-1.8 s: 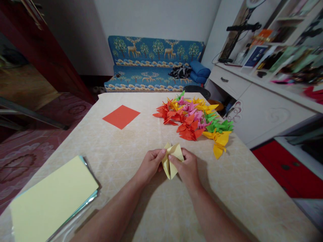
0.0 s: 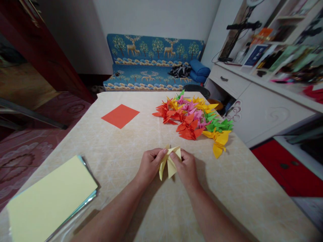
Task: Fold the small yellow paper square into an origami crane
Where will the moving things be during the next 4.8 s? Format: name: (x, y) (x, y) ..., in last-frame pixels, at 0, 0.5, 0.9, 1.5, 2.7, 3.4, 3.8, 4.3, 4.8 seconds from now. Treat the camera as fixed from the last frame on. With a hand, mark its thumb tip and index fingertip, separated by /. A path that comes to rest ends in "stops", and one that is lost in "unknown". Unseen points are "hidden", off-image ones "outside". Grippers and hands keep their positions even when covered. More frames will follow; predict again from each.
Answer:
pale yellow folded origami paper: (169, 161) (170, 162) (171, 161) (170, 163) (171, 166) (170, 165) (171, 166) stops
left hand: (168, 151)/(170, 158) (168, 152)/(169, 159) (170, 154)/(171, 161) (168, 152)/(169, 163) (171, 156)/(170, 169) (171, 156)/(173, 163) (172, 157)/(176, 159) (173, 158)/(176, 160) (173, 158)/(174, 166)
right hand: (173, 154)/(173, 159) (177, 150)/(176, 155) (178, 149)/(177, 153) (171, 156)/(174, 150) (171, 158)/(172, 146) (172, 161)/(172, 147) (173, 154)/(174, 152) (174, 154)/(175, 152) (180, 148)/(182, 146)

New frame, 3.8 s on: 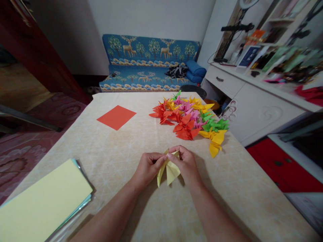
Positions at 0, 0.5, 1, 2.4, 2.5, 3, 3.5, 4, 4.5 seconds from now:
pale yellow folded origami paper: (168, 167) (169, 168) (170, 166) (164, 150) (160, 145) (153, 141) stops
left hand: (169, 158)/(172, 160) (169, 159)/(173, 161) (169, 159)/(171, 166) (161, 150)/(163, 147) (157, 146)/(159, 143) (151, 144)/(151, 139) (154, 145)/(155, 141) stops
right hand: (169, 155)/(170, 152) (171, 155)/(171, 153) (177, 149)/(179, 146) (178, 147)/(181, 142) (178, 149)/(180, 146) (160, 156)/(162, 151) (161, 151)/(161, 153) (163, 151)/(163, 152) (162, 153)/(168, 148)

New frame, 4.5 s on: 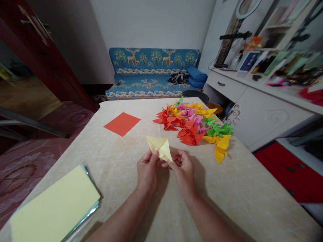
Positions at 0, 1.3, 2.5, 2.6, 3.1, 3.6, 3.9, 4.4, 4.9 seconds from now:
pale yellow folded origami paper: (160, 147) (160, 154) (163, 161) (164, 161) (166, 163) (165, 163) (163, 163) (163, 163) (162, 165)
left hand: (159, 152)/(159, 146) (161, 152)/(167, 157) (170, 161)/(171, 160) (170, 162)/(171, 157) (174, 166)/(173, 155) (171, 161)/(171, 152) (167, 157)/(171, 156) (169, 158)/(170, 160) (169, 156)/(170, 160)
right hand: (167, 159)/(173, 154) (165, 161)/(166, 170) (172, 160)/(172, 159) (173, 161)/(172, 158) (173, 162)/(173, 157) (173, 159)/(172, 158) (176, 155)/(171, 155) (173, 156)/(167, 155) (167, 159)/(167, 156)

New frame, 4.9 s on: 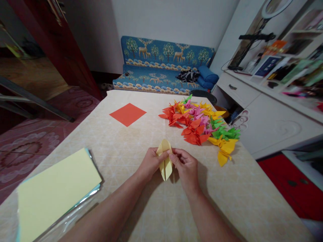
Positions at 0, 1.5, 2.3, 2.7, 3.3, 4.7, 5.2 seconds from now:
pale yellow folded origami paper: (165, 159) (163, 157) (164, 157) (164, 157) (167, 161) (169, 163) (169, 165)
left hand: (173, 152)/(173, 155) (168, 148)/(171, 155) (172, 151)/(171, 157) (172, 151)/(172, 155) (177, 160)/(172, 164) (178, 165)/(168, 169) (178, 168)/(169, 172)
right hand: (171, 154)/(170, 151) (171, 157)/(170, 150) (169, 161)/(172, 150) (169, 163)/(171, 150) (175, 152)/(172, 152) stops

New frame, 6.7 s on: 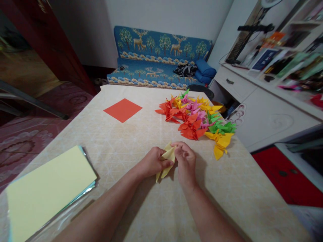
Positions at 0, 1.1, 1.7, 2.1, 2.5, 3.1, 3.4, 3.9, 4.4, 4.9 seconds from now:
pale yellow folded origami paper: (167, 161) (150, 143) (155, 145) (156, 144) (155, 146) (160, 141) (162, 145) (164, 152) (165, 150) (166, 153)
left hand: (173, 164)/(166, 167) (157, 138)/(156, 135) (162, 142)/(163, 139) (162, 141)/(162, 138) (161, 140)/(160, 137) (160, 141)/(165, 144) (161, 142)/(164, 148) (165, 146)/(169, 150) (166, 147)/(169, 146) (168, 150)/(168, 139)
right hand: (175, 146)/(172, 149) (164, 152)/(164, 155) (162, 149)/(164, 154) (162, 149)/(163, 154) (160, 152)/(163, 154) (165, 151)/(166, 156) (167, 149)/(168, 156) (170, 148)/(170, 147) stops

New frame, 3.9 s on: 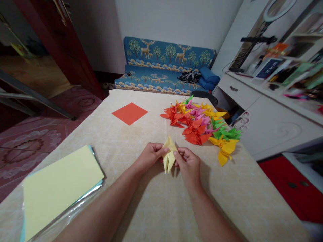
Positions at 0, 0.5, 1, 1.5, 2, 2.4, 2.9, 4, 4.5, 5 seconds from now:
pale yellow folded origami paper: (169, 155) (170, 153) (171, 156) (171, 158) (170, 158) (168, 159) (172, 165) (171, 166) (170, 170) (174, 165)
left hand: (171, 149)/(174, 153) (171, 150)/(174, 149) (174, 153)/(173, 143) (171, 148)/(170, 143) (170, 147)/(171, 148) (170, 148)/(169, 149) (176, 152)/(175, 154) (173, 150)/(172, 153) (172, 149)/(172, 152) (175, 153)/(173, 147)
right hand: (175, 151)/(175, 151) (176, 151)/(175, 152) (175, 152)/(177, 152) (176, 151)/(177, 151) (176, 151)/(177, 152) (176, 151)/(176, 155) (177, 150)/(175, 152) (175, 151)/(173, 153) (173, 153)/(171, 156) (179, 150)/(177, 151)

